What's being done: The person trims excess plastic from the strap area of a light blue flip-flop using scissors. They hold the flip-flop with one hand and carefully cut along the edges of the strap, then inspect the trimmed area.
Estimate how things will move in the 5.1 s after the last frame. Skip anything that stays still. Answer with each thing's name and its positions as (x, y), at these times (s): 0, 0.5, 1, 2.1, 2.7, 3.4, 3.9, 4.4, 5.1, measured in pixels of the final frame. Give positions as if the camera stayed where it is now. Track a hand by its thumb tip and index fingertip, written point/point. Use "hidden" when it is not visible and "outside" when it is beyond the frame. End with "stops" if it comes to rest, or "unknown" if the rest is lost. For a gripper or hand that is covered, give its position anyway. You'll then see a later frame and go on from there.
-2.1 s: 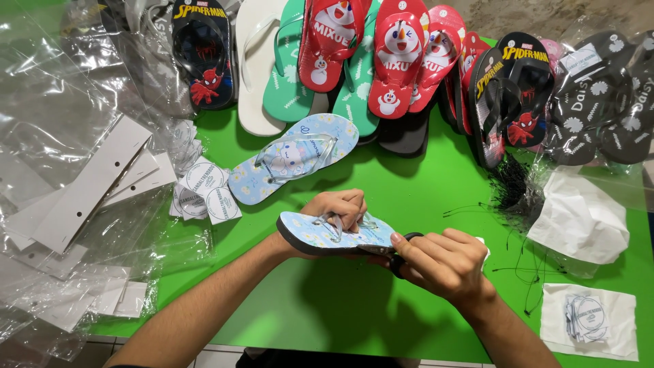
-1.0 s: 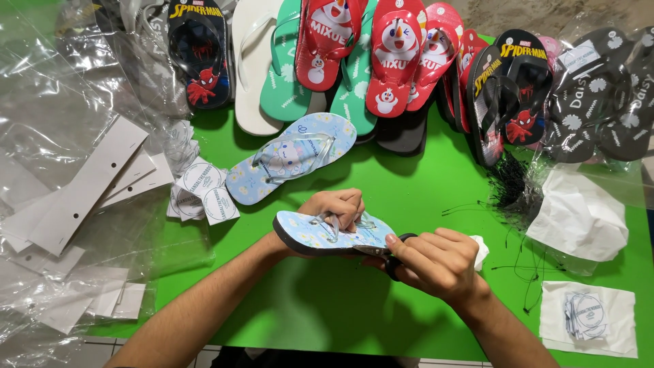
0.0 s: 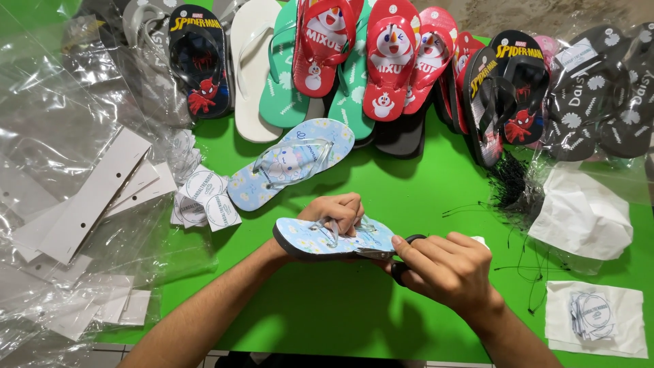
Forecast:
left hand: (359, 235)/(332, 235) (362, 237)/(334, 236) (364, 242)/(326, 229) (361, 253)/(329, 231) stops
right hand: (386, 260)/(394, 242) (387, 258)/(396, 242) (390, 252)/(394, 241) (379, 258)/(391, 243) (383, 260)/(396, 243) (390, 257)/(395, 245) (387, 263)/(399, 243) (383, 266)/(396, 249) (369, 270)/(387, 245)

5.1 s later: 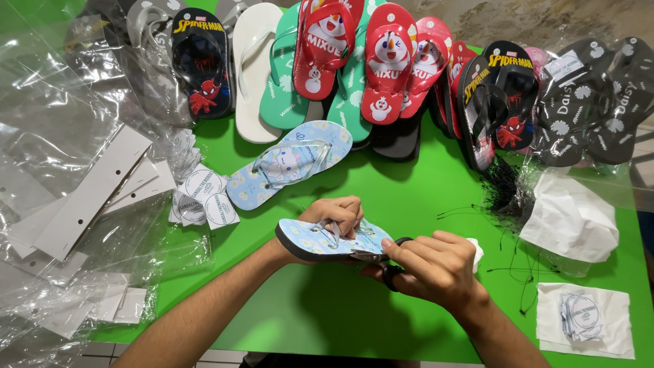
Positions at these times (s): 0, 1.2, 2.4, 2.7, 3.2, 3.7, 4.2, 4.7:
light blue patterned flip-flop: (333, 240) (333, 244) (332, 243) (332, 241) (332, 241) (332, 238) (336, 246) (340, 260)
black-handled scissors: (384, 261) (385, 262) (384, 263) (383, 262) (383, 260) (383, 258) (395, 255) (422, 241)
left hand: (363, 250)/(330, 235) (356, 237)/(333, 240) (357, 239)/(333, 240) (357, 234)/(333, 239) (354, 235)/(332, 239) (356, 232)/(331, 239) (351, 237)/(335, 242) (356, 233)/(340, 253)
right hand: (367, 269)/(385, 245) (371, 265)/(387, 246) (367, 269)/(384, 248) (368, 266)/(386, 246) (365, 263)/(383, 244) (392, 248)/(386, 250) (397, 247)/(389, 241) (408, 228)/(417, 223)

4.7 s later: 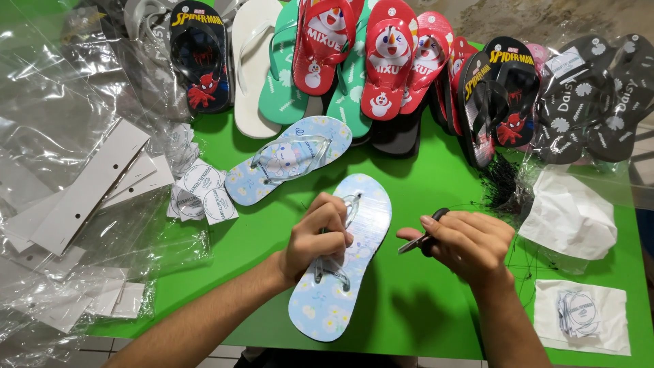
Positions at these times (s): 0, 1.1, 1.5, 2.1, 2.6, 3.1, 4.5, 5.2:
light blue patterned flip-flop: (340, 258) (349, 242) (347, 241) (354, 239) (377, 227) (362, 226) (337, 197) (336, 196)
black-handled scissors: (423, 239) (397, 242) (409, 230) (411, 227) (428, 215) (410, 224) (398, 236) (400, 239)
left hand: (357, 230)/(340, 251) (350, 235)/(342, 254) (348, 232)/(339, 253) (358, 244)/(350, 260) (351, 209)/(376, 213) (382, 239)/(351, 194) (343, 203)/(309, 172) (345, 201)/(313, 173)
right hand: (409, 226)/(418, 221) (371, 271)/(382, 228) (380, 236)/(393, 213) (379, 231)/(396, 210) (393, 221)/(413, 201) (379, 226)/(400, 207) (375, 252)/(403, 229) (381, 246)/(402, 229)

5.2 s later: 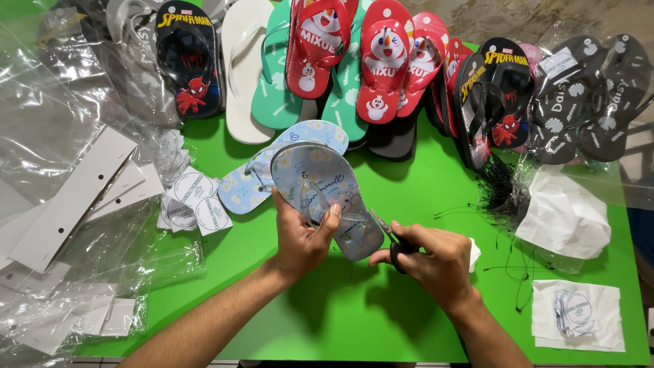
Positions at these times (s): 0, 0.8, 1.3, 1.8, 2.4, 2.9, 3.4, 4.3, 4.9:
light blue patterned flip-flop: (327, 200) (331, 208) (352, 232) (362, 253) (355, 248) (336, 223) (330, 205) (339, 206) (339, 207)
black-handled scissors: (393, 243) (408, 233) (395, 235) (391, 249) (385, 267) (393, 244) (395, 248) stops
left hand: (336, 206)/(304, 178) (336, 212)/(315, 180) (356, 236)/(349, 197) (367, 257)/(367, 212) (353, 243)/(358, 193) (340, 225)/(319, 186) (333, 206)/(290, 164) (351, 219)/(327, 190) (351, 218)/(323, 191)
right hand: (374, 250)/(395, 233) (382, 249)/(396, 218) (370, 250)/(400, 240) (348, 255)/(377, 258) (361, 258)/(384, 230) (373, 254)/(385, 230) (372, 274)/(390, 230) (373, 263)/(395, 231) (374, 261)/(396, 232)

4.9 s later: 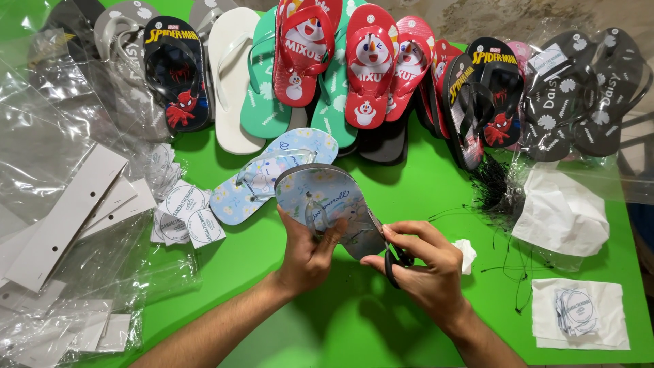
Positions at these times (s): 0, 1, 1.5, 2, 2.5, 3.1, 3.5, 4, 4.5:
left hand: (340, 221)/(312, 194) (342, 221)/(319, 199) (343, 222)/(318, 198) (343, 222)/(318, 200) (342, 221)/(317, 195) (345, 223)/(320, 198) (345, 223)/(322, 203) (343, 223)/(322, 204) (346, 223)/(330, 203)

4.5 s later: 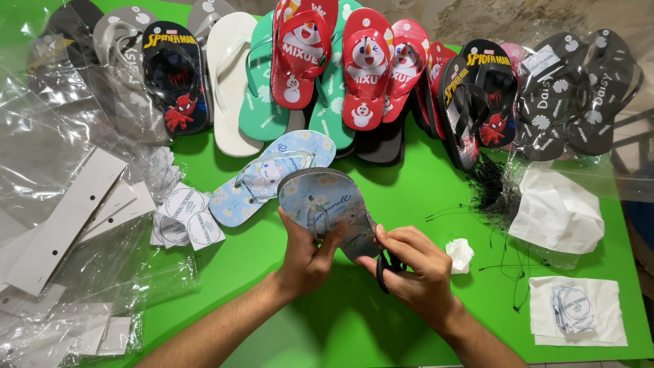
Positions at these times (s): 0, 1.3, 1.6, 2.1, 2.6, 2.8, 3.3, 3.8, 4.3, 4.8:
left hand: (342, 223)/(326, 203) (340, 224)/(317, 199) (341, 222)/(320, 201) (339, 221)/(321, 196) (336, 220)/(314, 188) (339, 223)/(319, 197) (339, 221)/(316, 191) (338, 222)/(319, 195) (339, 224)/(318, 195) (341, 226)/(325, 203)

